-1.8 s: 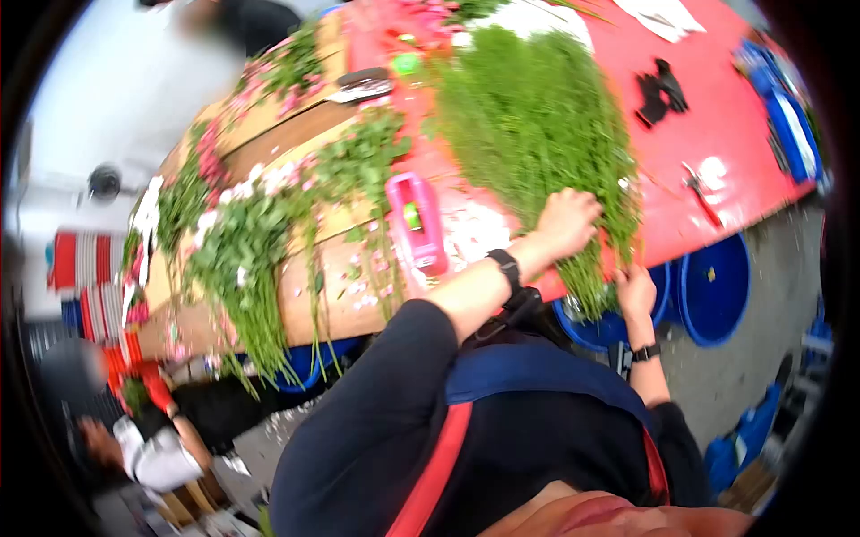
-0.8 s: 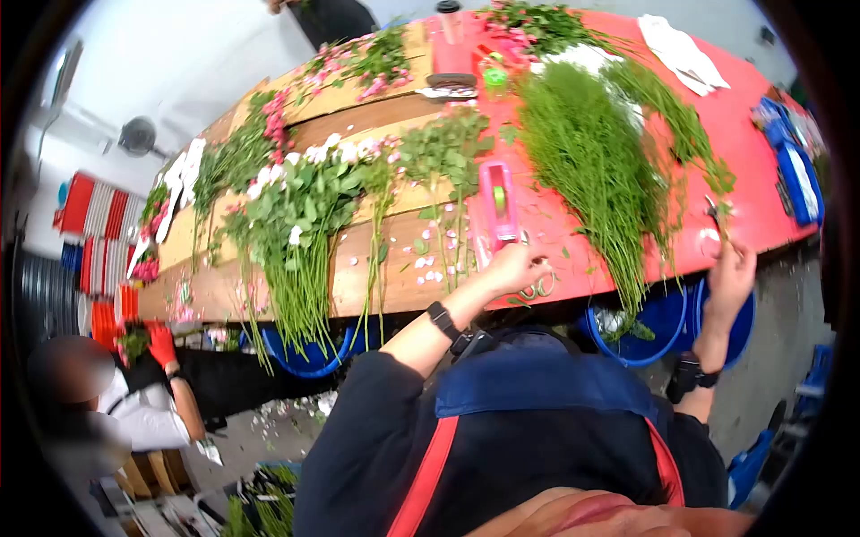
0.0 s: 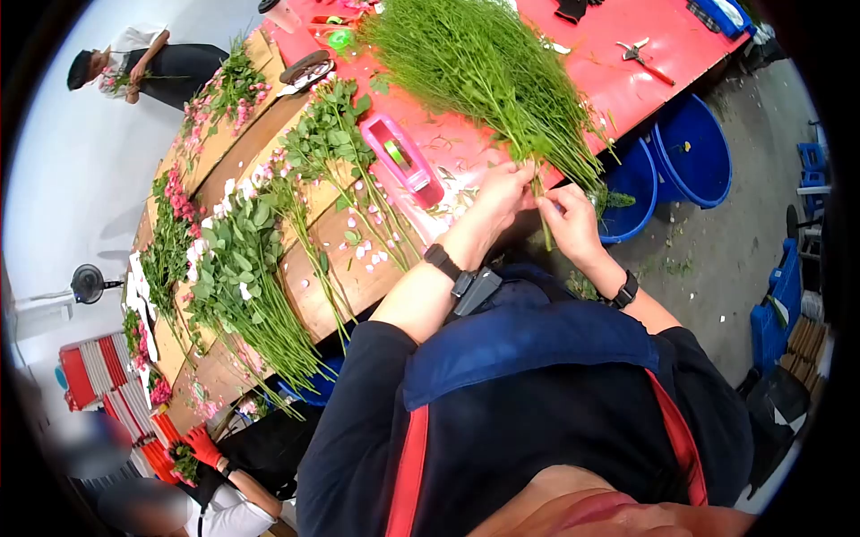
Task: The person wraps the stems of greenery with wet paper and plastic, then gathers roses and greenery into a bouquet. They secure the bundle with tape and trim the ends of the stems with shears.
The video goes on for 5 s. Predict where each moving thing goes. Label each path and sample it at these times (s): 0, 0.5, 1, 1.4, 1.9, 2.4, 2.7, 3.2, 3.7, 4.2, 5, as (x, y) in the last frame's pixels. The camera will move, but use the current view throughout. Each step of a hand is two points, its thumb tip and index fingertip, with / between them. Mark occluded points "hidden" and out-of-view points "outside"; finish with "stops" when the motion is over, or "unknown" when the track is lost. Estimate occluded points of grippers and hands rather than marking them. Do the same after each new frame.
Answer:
bouquet of feathery greenery and roses: (500, 107) (483, 96) (475, 88) (354, 21) (186, 106) (270, 176) (276, 195) (270, 258) (305, 216) (367, 215) (422, 165)
left hand: (533, 164)/(536, 168) (508, 161)/(515, 163) (487, 125)/(494, 125) (354, 65)/(357, 65) (251, 141)/(253, 137) (360, 199)/(355, 185) (357, 226)/(353, 227) (359, 276)/(356, 271) (408, 261)/(399, 247) (440, 224)/(441, 223) (521, 196)/(514, 212)
right hand: (545, 198)/(548, 200) (555, 152)/(550, 153) (508, 152)/(508, 155) (662, 78)/(650, 77) (616, 86)/(607, 86) (425, 195)/(419, 196) (370, 237)/(370, 226) (381, 274)/(379, 276) (406, 251)/(405, 245) (559, 131)/(553, 130) (544, 214)/(538, 212)

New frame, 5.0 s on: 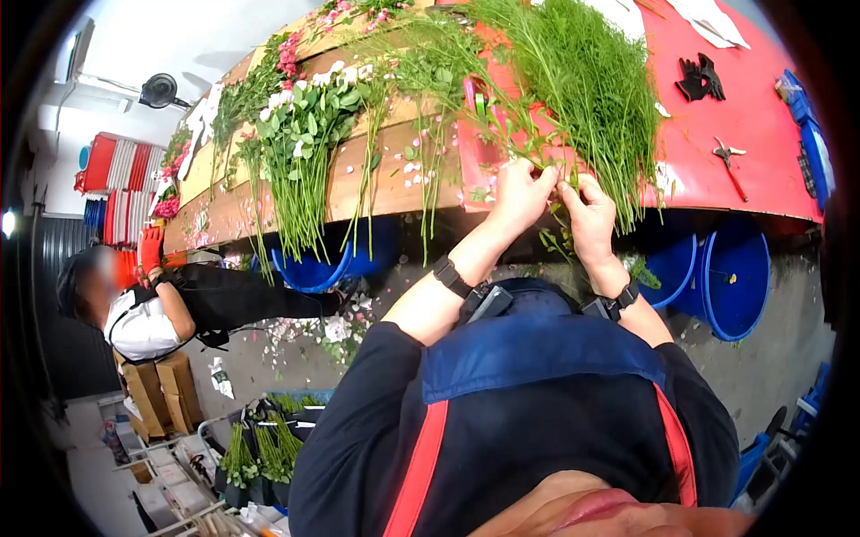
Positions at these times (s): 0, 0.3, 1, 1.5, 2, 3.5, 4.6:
bouquet of feathery greenery and roses: (490, 101) (456, 123) (392, 141) (427, 196) (375, 241) (260, 279) (263, 218)
left hand: (554, 170)/(544, 182) (502, 143)/(506, 152) (435, 139)/(441, 142) (503, 229)/(510, 222) (453, 277)/(459, 280) (269, 266)/(281, 262) (268, 218)/(281, 210)
right hand: (564, 185)/(559, 183) (662, 183)/(646, 186) (765, 270)/(753, 269) (567, 265)/(563, 264) (475, 298)/(477, 276) (427, 305)/(437, 300) (304, 247)/(313, 245)

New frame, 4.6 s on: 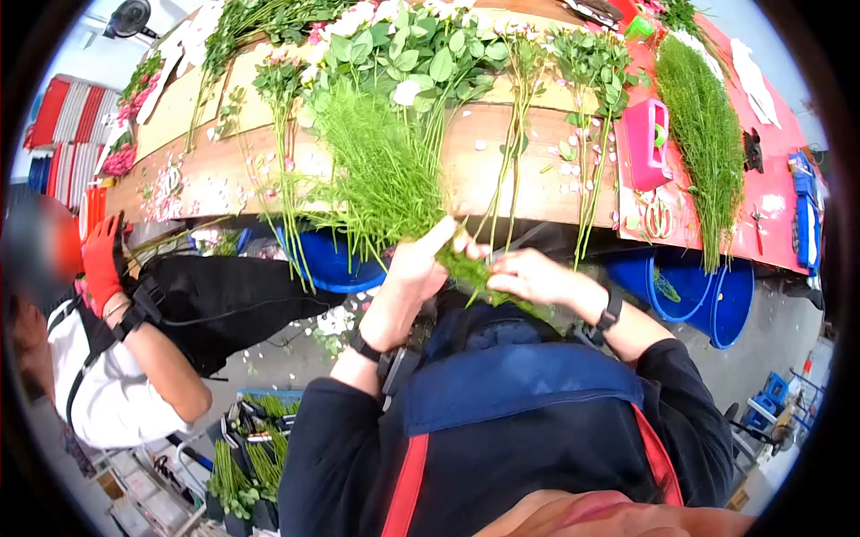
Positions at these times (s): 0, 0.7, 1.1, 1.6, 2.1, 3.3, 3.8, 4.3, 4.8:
bouquet of feathery greenery and roses: (396, 208) (348, 209) (408, 185) (426, 214) (405, 230) (301, 266) (314, 232) (377, 196) (458, 186)
pink spray rose stems: (520, 107) (568, 88) (487, 102) (463, 137) (393, 168) hidden hidden hidden hidden
pale pink leafy rose stem: hidden hidden hidden hidden hidden (378, 93) (461, 88) (651, 84) (579, 88)
left hand: (444, 218)/(466, 206) (383, 226)/(388, 229) (472, 210)/(476, 202) (482, 236)/(486, 226) (462, 266)/(459, 236) (338, 258)/(352, 262) (352, 231)/(363, 243) (397, 189)/(409, 201) (515, 204)/(525, 214)
right hand: (493, 273)/(493, 267) (565, 163)/(560, 170) (520, 249)/(531, 244) (529, 278)/(534, 275) (504, 291)/(494, 287) (364, 145)/(380, 144) (515, 147)/(521, 137) (731, 85)/(734, 85) (637, 214)/(631, 217)

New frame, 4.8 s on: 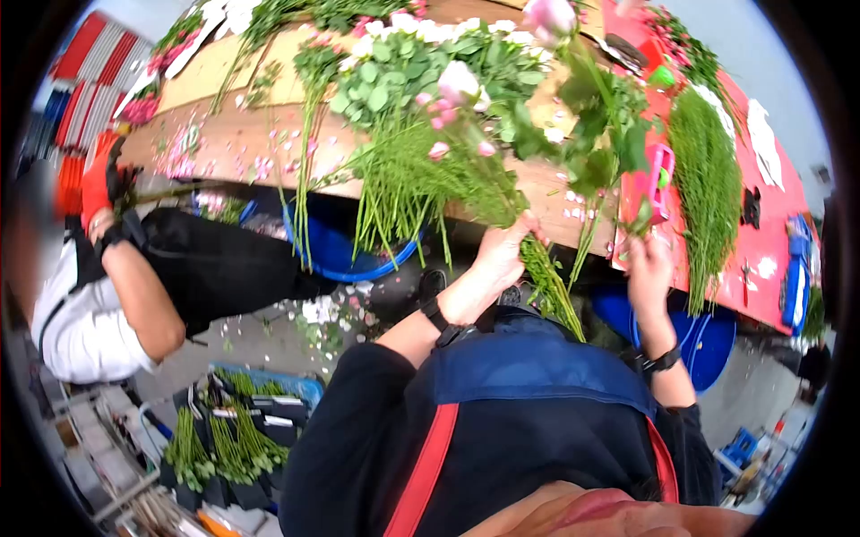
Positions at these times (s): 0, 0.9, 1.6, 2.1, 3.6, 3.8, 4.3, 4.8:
bouquet of feathery greenery and roses: (477, 188) (363, 227) (309, 233) (326, 217) (357, 171) (359, 182) (299, 218) (399, 170)
pale pink leafy rose stem: (598, 121) (362, 203) hidden hidden hidden hidden hidden hidden
pale pink leafy rose stem: hidden (478, 138) (472, 147) (512, 90) (374, 152) (372, 166) hidden hidden
left hand: (526, 212)/(533, 224) (421, 246)/(429, 238) (342, 237)/(366, 245) (361, 229)/(381, 234) (401, 217)/(396, 196) (396, 227)/(394, 204) (337, 217)/(337, 204) (448, 216)/(448, 187)
right hand: (632, 239)/(627, 242) (457, 258)/(466, 258) (492, 133)/(486, 143) (496, 96)/(497, 102) (390, 200)/(389, 200) (390, 212)/(392, 212) (489, 46)/(502, 47) (479, 264)/(496, 241)

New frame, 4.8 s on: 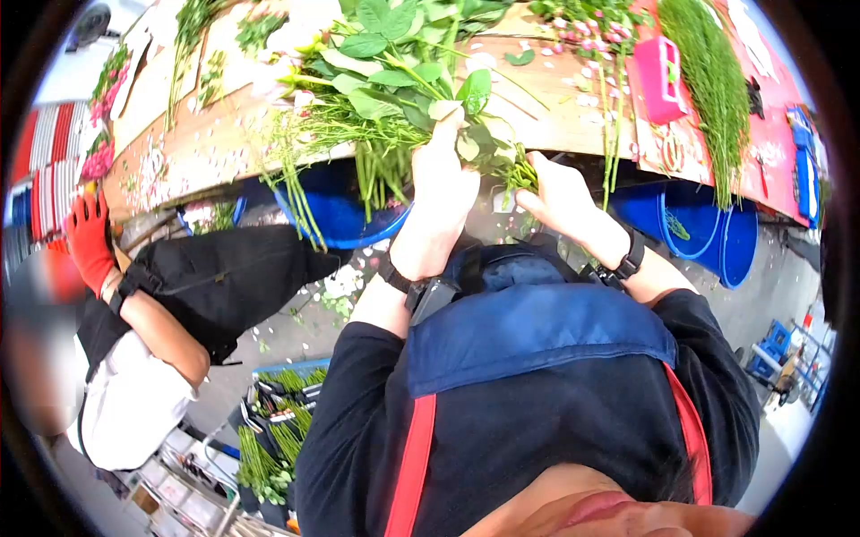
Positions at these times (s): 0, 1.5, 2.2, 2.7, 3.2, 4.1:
bouquet of feathery greenery and roses: (396, 107) (713, 150) (735, 140) (699, 115) (762, 185) (789, 141)
left hand: (470, 145)/(461, 112) (692, 158)/(682, 145) (712, 160)/(697, 149) (684, 124)/(675, 115) (731, 181)/(710, 198) (795, 197)/(804, 193)
right hand: (516, 193)/(527, 162) (686, 109)/(685, 109) (714, 124)/(716, 108) (702, 138)/(701, 148) (721, 187)/(724, 167) (773, 219)/(778, 215)

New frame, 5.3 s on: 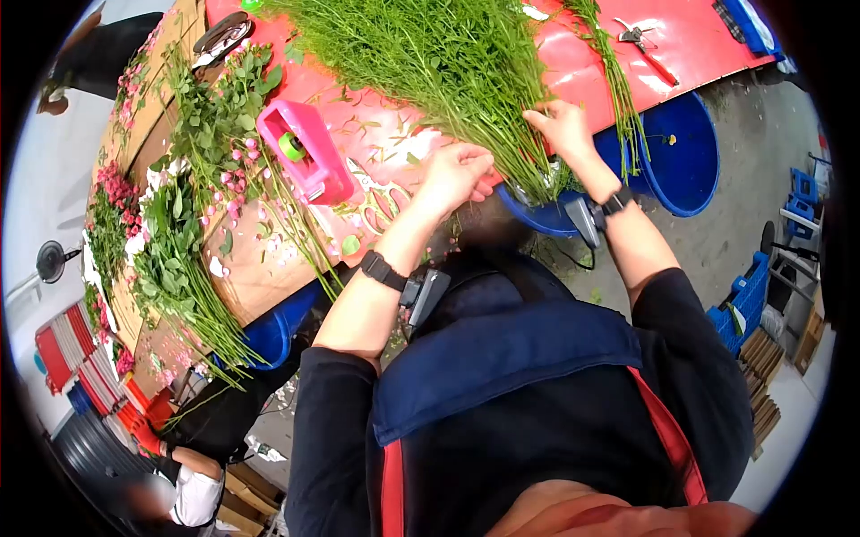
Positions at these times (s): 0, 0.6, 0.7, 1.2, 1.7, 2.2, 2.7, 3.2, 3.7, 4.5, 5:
feathery greenery stems: (484, 74) (422, 94) (416, 107) (329, 202) (366, 148) (367, 127) (308, 185) (298, 214) (214, 305) (208, 324) (200, 329)
leafy pink spray rose stems: (245, 121) (245, 121) (245, 121) (245, 121) (245, 121) (245, 121) (245, 121) (245, 121) (245, 121) (269, 107) (293, 66)
left hand: (490, 158)/(490, 158) (441, 112)/(463, 87) (440, 126)/(459, 109) (418, 218)/(419, 181) (433, 178)/(432, 156) (415, 133)/(426, 126) (359, 185)/(362, 161) (335, 269)/(328, 229) (215, 332)/(227, 321) (207, 336)/(222, 328) (203, 342)/(218, 329)
right hand: (534, 110)/(543, 108) (525, 225)/(524, 206) (512, 240)/(515, 226) (542, 101)/(549, 98) (560, 98)/(562, 96) (579, 117)/(584, 99) (442, 157)/(442, 150) (369, 281)/(369, 272) (291, 358)/(289, 347) (288, 244)/(295, 234) (305, 195)/(314, 201)

